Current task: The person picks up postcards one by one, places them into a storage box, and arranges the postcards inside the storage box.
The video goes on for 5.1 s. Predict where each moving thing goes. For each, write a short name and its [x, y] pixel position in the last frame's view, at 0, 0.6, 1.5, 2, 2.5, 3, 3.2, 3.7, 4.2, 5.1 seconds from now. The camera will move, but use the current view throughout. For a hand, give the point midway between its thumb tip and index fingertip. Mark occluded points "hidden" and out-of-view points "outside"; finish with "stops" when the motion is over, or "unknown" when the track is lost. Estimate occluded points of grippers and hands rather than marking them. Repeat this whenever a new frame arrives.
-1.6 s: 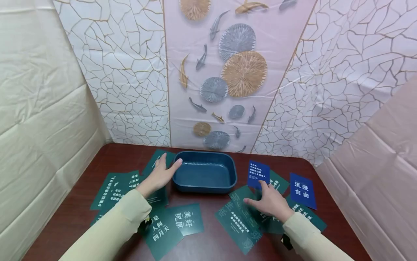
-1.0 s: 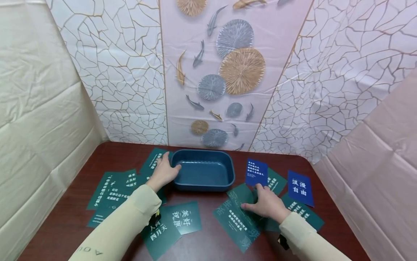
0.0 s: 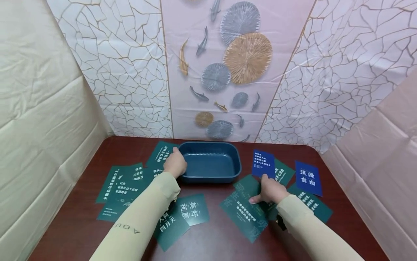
green postcard with faint pattern: [253, 193] [253, 191] [256, 192] [266, 187] [267, 160] [242, 142] [232, 145] [218, 158] [212, 165] [209, 169]
right hand: [260, 189] [260, 188] [265, 186] [276, 176] [278, 152] [256, 137] [245, 139] [227, 150] [220, 157] [218, 163]

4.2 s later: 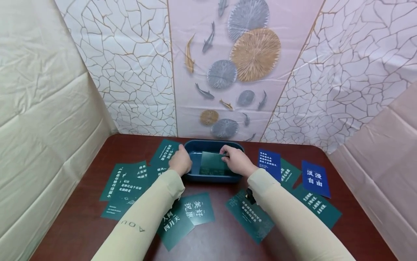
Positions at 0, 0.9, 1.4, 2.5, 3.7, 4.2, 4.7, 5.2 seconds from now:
green postcard with two small text lines: [250, 216] [250, 216] [250, 216] [250, 216] [251, 215] [252, 209] [270, 191] [271, 165]
right hand: [225, 156] [223, 162] [224, 161] [273, 190] [261, 211] [263, 205] [280, 181] [286, 159]

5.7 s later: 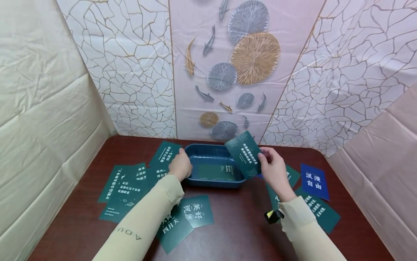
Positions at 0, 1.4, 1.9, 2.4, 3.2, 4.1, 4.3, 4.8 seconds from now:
green postcard with two small text lines: [246, 154] [217, 168] [215, 171] stops
right hand: [263, 151] [228, 159] [224, 164] [223, 166] [231, 159] [287, 195] stops

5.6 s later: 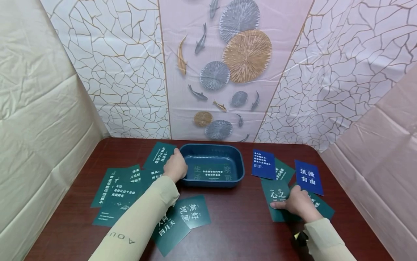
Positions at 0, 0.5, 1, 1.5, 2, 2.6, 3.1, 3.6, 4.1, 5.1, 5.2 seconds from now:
green 心之所向 postcard: [280, 199] [285, 200] [285, 194] [272, 172] [257, 161] [227, 152] [217, 159] [213, 166] [212, 171] stops
right hand: [287, 195] [293, 193] [294, 181] [283, 162] [269, 151] [240, 142] [224, 148] [220, 157] [217, 164] [216, 167] [216, 167]

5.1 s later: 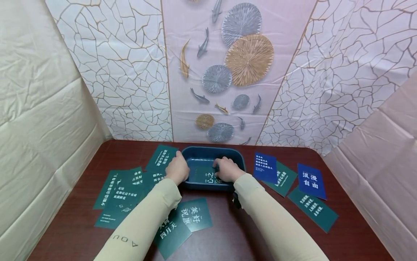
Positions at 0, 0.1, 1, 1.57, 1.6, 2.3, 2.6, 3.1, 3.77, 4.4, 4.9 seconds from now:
blue 浪漫自由 postcard: [311, 181] [311, 181] [311, 181] [311, 181] [311, 181] [311, 181] [311, 181] [311, 181] [311, 180] [308, 173] [306, 167]
right hand: [217, 170] [217, 170] [218, 162] [256, 148] [259, 148] [304, 173] [316, 179] [318, 181] [320, 181] unknown

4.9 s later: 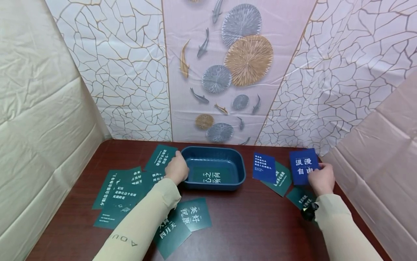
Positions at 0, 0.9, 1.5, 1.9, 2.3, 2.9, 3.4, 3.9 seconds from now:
blue 浪漫自由 postcard: [305, 167] [254, 150] [228, 157] [216, 162] [214, 165] [213, 169] [213, 175] [211, 176]
right hand: [320, 167] [270, 148] [242, 149] [228, 154] [225, 157] [222, 159] [220, 166] [219, 168]

